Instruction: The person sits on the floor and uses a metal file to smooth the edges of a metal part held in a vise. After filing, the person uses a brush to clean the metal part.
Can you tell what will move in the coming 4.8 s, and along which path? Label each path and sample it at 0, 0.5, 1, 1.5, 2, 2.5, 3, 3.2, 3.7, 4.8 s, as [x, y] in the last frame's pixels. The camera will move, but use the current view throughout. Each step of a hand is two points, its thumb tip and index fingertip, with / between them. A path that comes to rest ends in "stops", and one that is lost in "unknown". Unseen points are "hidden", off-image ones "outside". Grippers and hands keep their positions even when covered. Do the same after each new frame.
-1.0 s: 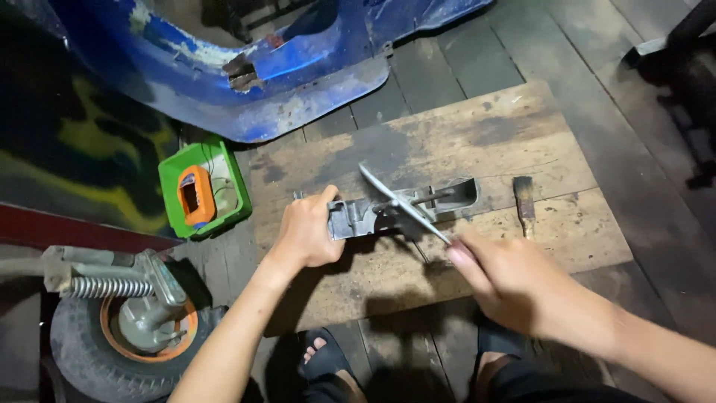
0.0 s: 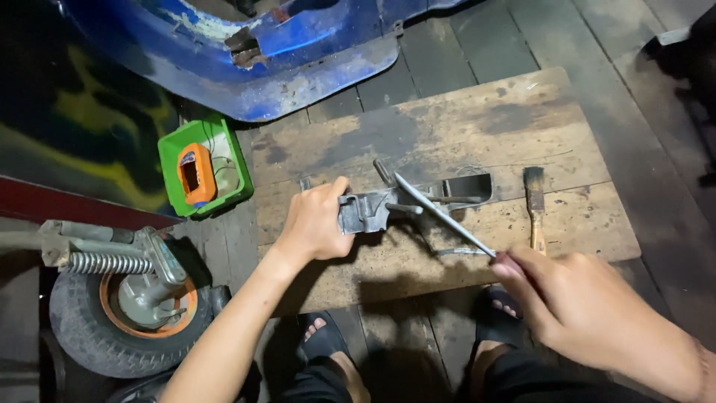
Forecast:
gray metal engine casing: [403, 206] [404, 203] [402, 204] [404, 202] [401, 198] [403, 197] [405, 198] [404, 196] [397, 202] [391, 193]
wire brush with red handle: [468, 235] [453, 252] [426, 261] [564, 297] [557, 207] [543, 199] [548, 232] [512, 232] [480, 372] [480, 372]
paintbrush with yellow handle: [536, 209] [536, 209] [536, 209] [536, 209] [536, 209] [536, 209] [536, 209] [536, 209] [549, 217] hidden
left hand: [343, 230]/[343, 195] [347, 228]/[344, 194] [346, 232]/[344, 190] [349, 225]/[342, 200] [344, 218]/[342, 192] [345, 218]/[342, 191] [339, 227]/[343, 184] [345, 222]/[342, 195] [347, 224]/[344, 194] [337, 218]/[342, 161]
right hand: [500, 271]/[508, 287] [508, 288]/[520, 292] [485, 276]/[499, 275] [598, 334]/[616, 355] [489, 240]/[493, 253] [489, 206]/[482, 230] [549, 247]/[545, 251] [490, 248]/[506, 251] [529, 244]/[544, 240] [424, 316]/[423, 301]

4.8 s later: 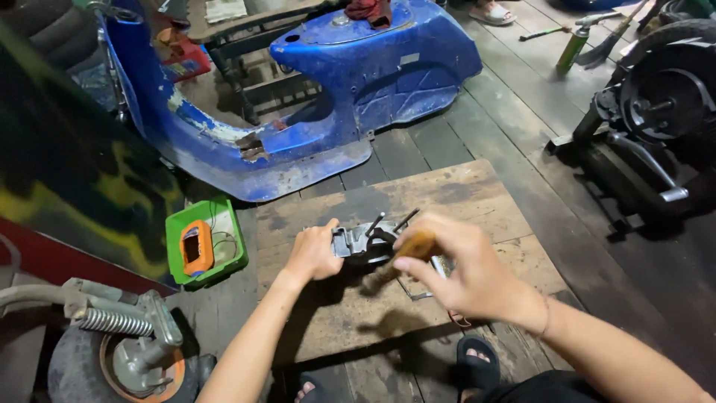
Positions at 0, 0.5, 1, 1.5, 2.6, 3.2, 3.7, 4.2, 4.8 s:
paintbrush with yellow handle: [399, 262] [303, 272] [328, 277] [346, 266] [357, 268] [360, 276] [354, 273] [333, 278] [335, 249]
left hand: [332, 260]/[335, 219] [336, 258]/[337, 235] [337, 261]/[337, 239] [338, 261]/[336, 240] [339, 258]/[337, 239] [340, 259]/[337, 238] [339, 258]/[336, 238] [339, 262]/[338, 239] [334, 251]/[333, 224]
right hand: [396, 263]/[395, 256] [385, 284]/[374, 277] [392, 275]/[385, 271] [400, 270]/[393, 266] [401, 265]/[394, 261] [400, 269]/[395, 266] [399, 267]/[393, 263] [400, 278]/[393, 275] [368, 250]/[363, 242]

